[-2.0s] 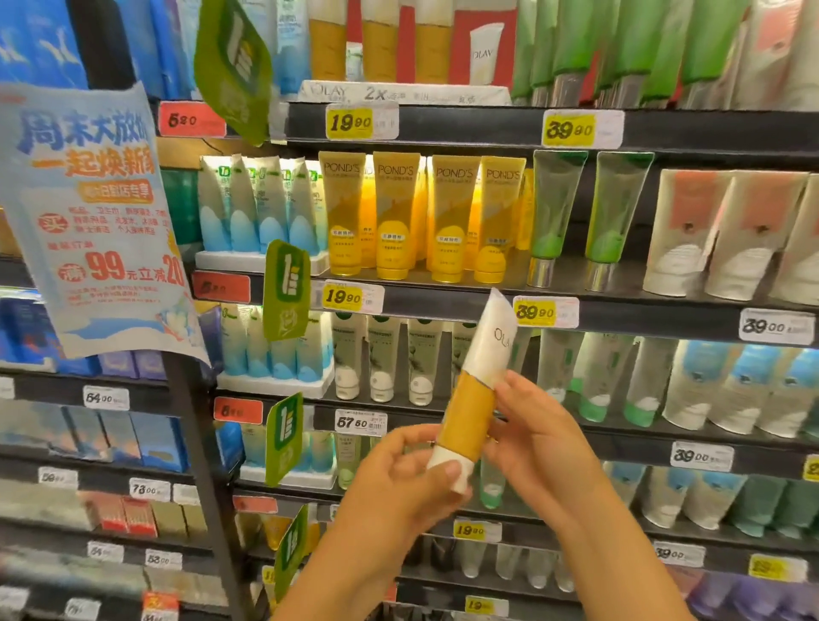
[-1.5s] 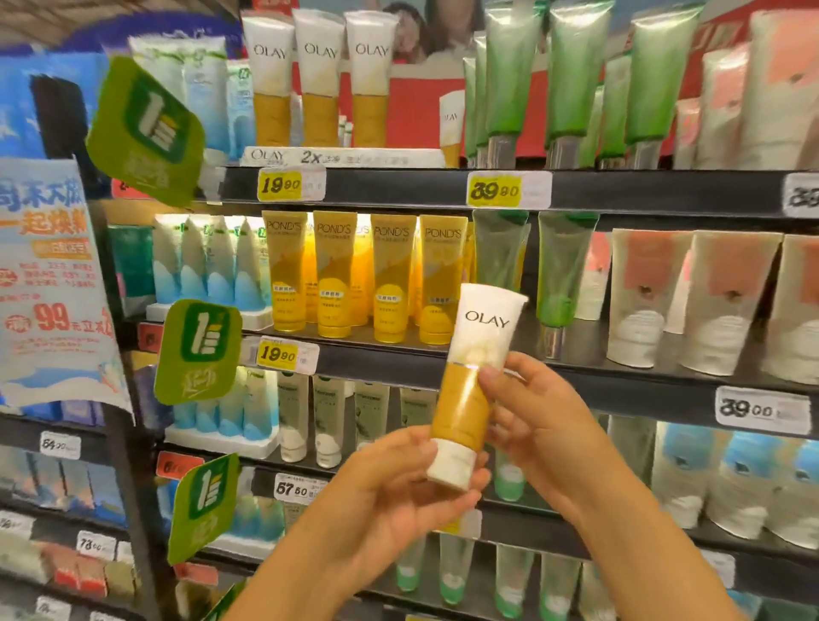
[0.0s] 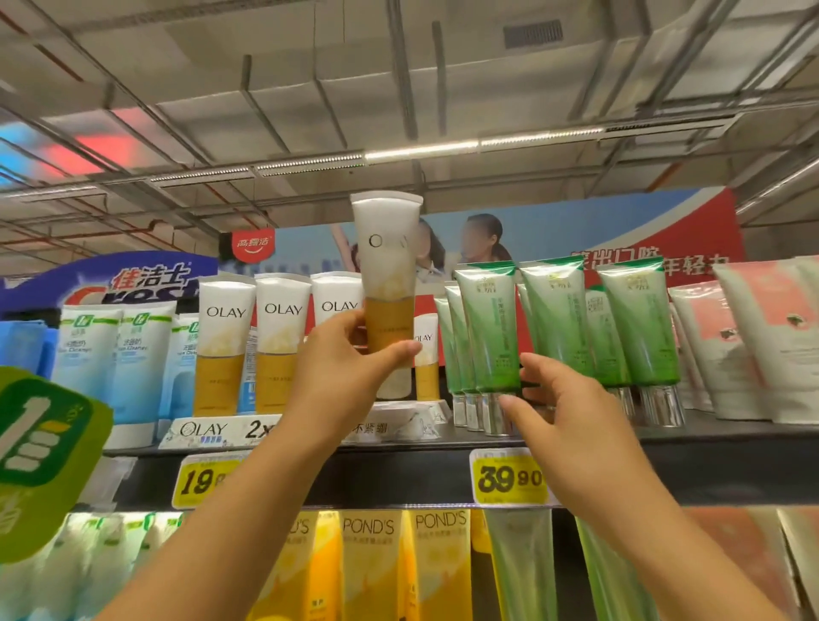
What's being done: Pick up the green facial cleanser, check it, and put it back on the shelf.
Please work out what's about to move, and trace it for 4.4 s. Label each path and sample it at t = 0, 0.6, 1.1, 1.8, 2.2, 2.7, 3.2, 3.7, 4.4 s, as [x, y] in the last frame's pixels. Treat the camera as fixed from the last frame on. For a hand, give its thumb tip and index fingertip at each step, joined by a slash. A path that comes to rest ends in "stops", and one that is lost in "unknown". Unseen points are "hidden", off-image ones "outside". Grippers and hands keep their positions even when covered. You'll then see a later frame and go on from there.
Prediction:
white and yellow Olay cleanser tube: [388, 292] [394, 329] [399, 340] [401, 380] stops
green cleanser tube with silver cap: [491, 341] [490, 334] [486, 333] [515, 402] outside outside hidden hidden hidden
left hand: [420, 340]/[397, 312] [423, 358]/[398, 349] [430, 379]/[391, 380] [441, 518]/[446, 502] outside unknown
right hand: [497, 391]/[510, 344] [473, 371]/[518, 324] [471, 369]/[501, 341] [467, 487]/[502, 419] outside outside unknown

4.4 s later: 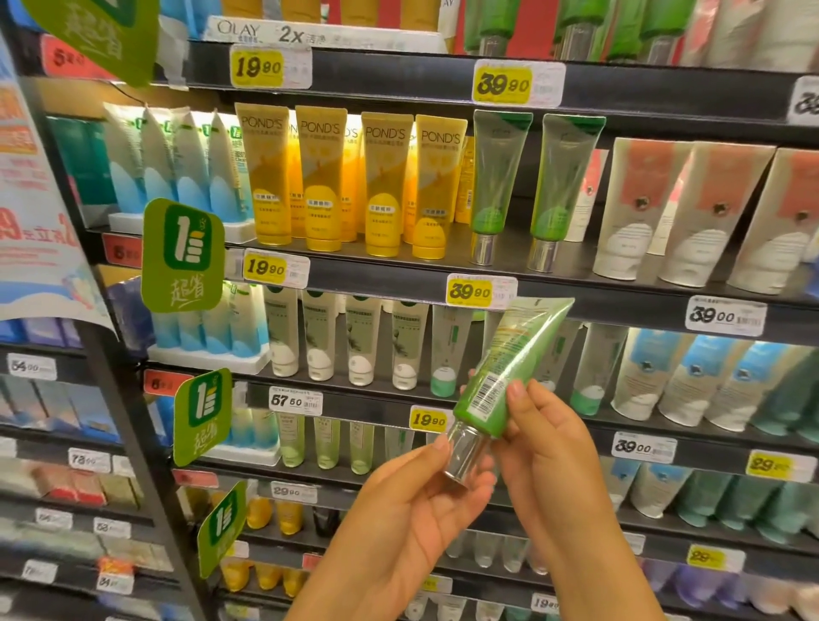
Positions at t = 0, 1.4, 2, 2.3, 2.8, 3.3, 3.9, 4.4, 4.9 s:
green cleanser tube with silver cap: [503, 378] [494, 377] [478, 387] [472, 390] [448, 388] [369, 396] [389, 461] [534, 418] [658, 319]
left hand: [461, 452]/[490, 456] [450, 440]/[481, 449] [449, 465]/[449, 443] [441, 464]/[426, 422] [421, 461]/[401, 412] [368, 472]/[380, 456] [381, 518]/[410, 525] [507, 508]/[518, 477] [588, 414]/[581, 381]
right hand: [505, 386]/[473, 376] [497, 381]/[467, 364] [477, 392]/[452, 376] [468, 394]/[445, 382] [455, 393]/[432, 372] [412, 392]/[392, 382] [433, 442]/[420, 441] [541, 426]/[529, 401] [640, 343]/[605, 305]

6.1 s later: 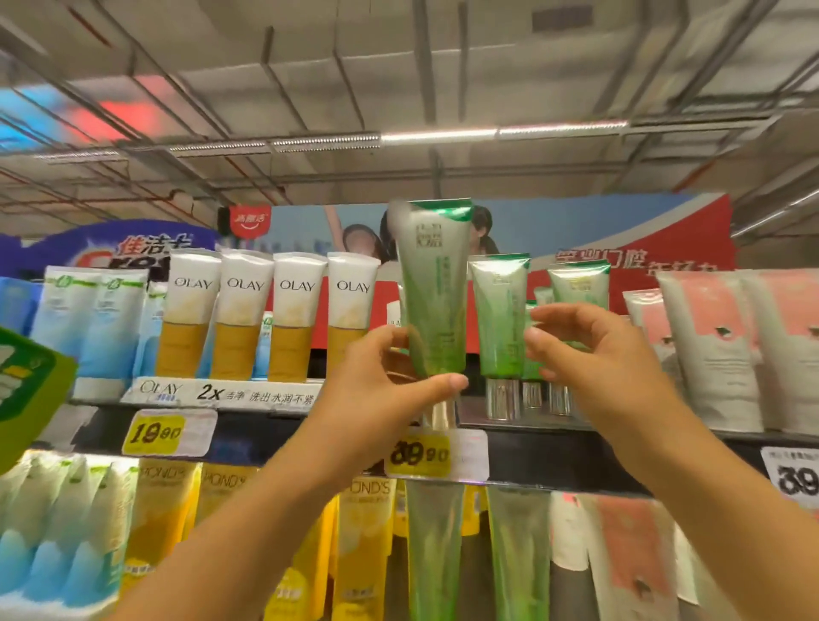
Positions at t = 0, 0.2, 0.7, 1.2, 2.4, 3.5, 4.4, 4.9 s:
green cleanser tube with silver cap: [435, 305] [421, 301] [430, 328] [429, 328] [428, 348] stops
green cleanser tube with silver cap: [500, 330] [500, 330] [503, 328] [504, 328] outside outside outside outside
left hand: [466, 379]/[443, 344] [453, 361]/[430, 334] [455, 375]/[433, 355] [451, 380]/[437, 356] outside unknown
right hand: [518, 326]/[520, 310] [515, 330]/[528, 308] [479, 343]/[508, 324] [482, 345]/[508, 326] outside outside outside outside

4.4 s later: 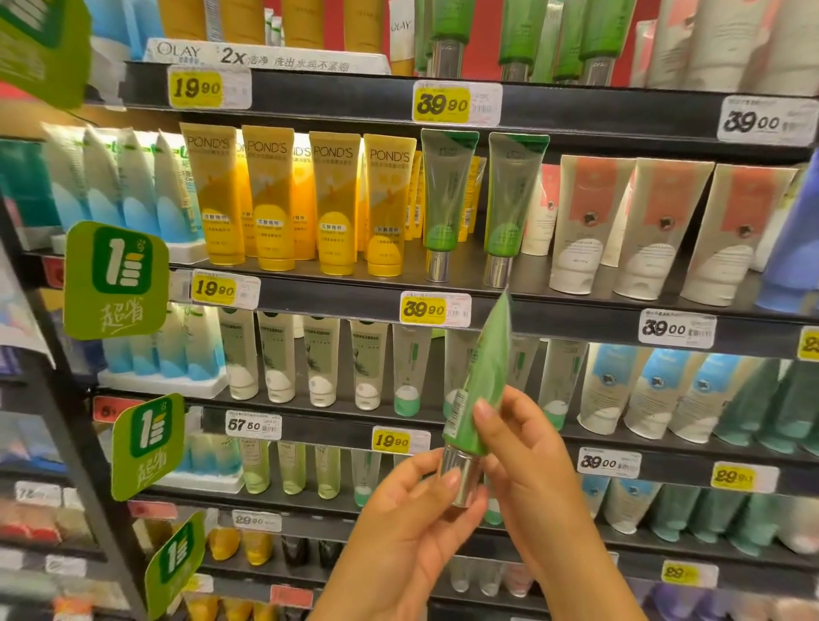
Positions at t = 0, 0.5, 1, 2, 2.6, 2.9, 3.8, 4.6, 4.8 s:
green cleanser tube with silver cap: [477, 394] [485, 388] [492, 398] [494, 416] [495, 418] [487, 418] [407, 384] [523, 193] [581, 108]
left hand: [468, 492]/[481, 463] [460, 474]/[487, 463] [454, 474]/[488, 480] [463, 492]/[503, 499] [454, 491]/[442, 454] [459, 500]/[446, 443] [354, 451]/[436, 423] [497, 298]/[514, 259] [564, 212]/[572, 180]
right hand: [474, 411]/[459, 388] [492, 403]/[476, 369] [500, 412]/[473, 388] [517, 412]/[477, 393] [498, 408]/[465, 412] [498, 400]/[463, 401] [439, 340]/[418, 350] [525, 203]/[517, 180] [588, 119]/[564, 109]

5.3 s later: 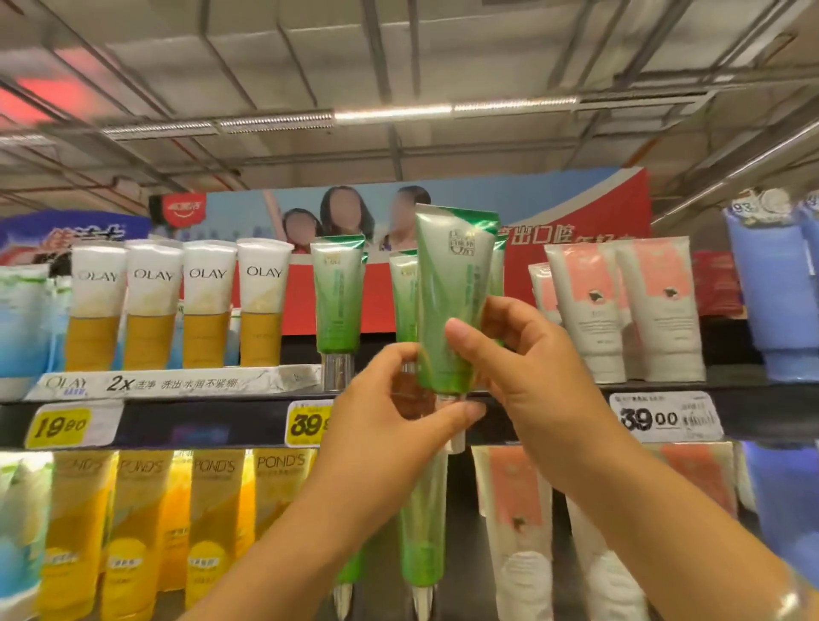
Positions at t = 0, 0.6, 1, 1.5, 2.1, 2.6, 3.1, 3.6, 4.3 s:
green cleanser tube with silver cap: [452, 314] [426, 271] [410, 297] [412, 305] [411, 304] [408, 336] stops
green cleanser tube with silver cap: [482, 307] [482, 307] [482, 307] [483, 306] [516, 256] [466, 386] outside outside outside
left hand: [485, 406]/[454, 359] [457, 342]/[431, 311] [439, 352]/[413, 335] [439, 361]/[409, 339] [435, 341]/[403, 329] [405, 495]/[432, 483] outside outside unknown
right hand: [445, 323]/[446, 300] [471, 284]/[477, 262] [481, 323]/[500, 305] [460, 332]/[487, 318] [485, 289]/[496, 272] [443, 452]/[438, 414] outside outside outside

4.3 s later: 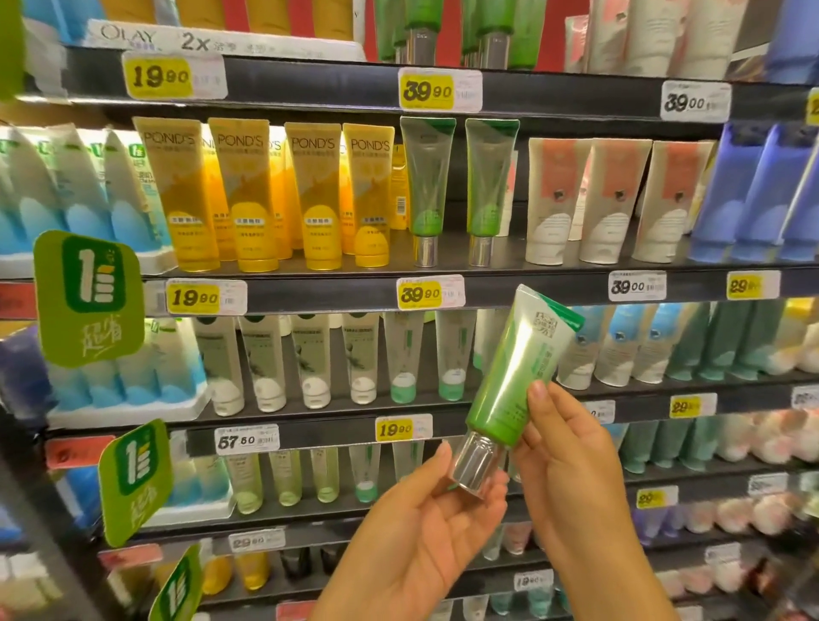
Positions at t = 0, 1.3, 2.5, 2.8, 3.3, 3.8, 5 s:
green cleanser tube with silver cap: [516, 382] [576, 350] [566, 346] [568, 360] [570, 356] [552, 371] [522, 388]
left hand: [465, 454]/[506, 470] [553, 418]/[568, 418] [555, 422]/[562, 418] [559, 435]/[555, 423] [542, 425]/[572, 434] [551, 437]/[554, 433] [509, 461]/[489, 434]
right hand: [531, 386]/[504, 374] [575, 356]/[536, 349] [565, 354]/[530, 348] [560, 364]/[534, 365] [568, 364]/[531, 353] [558, 371]/[517, 364] [539, 385]/[502, 378]

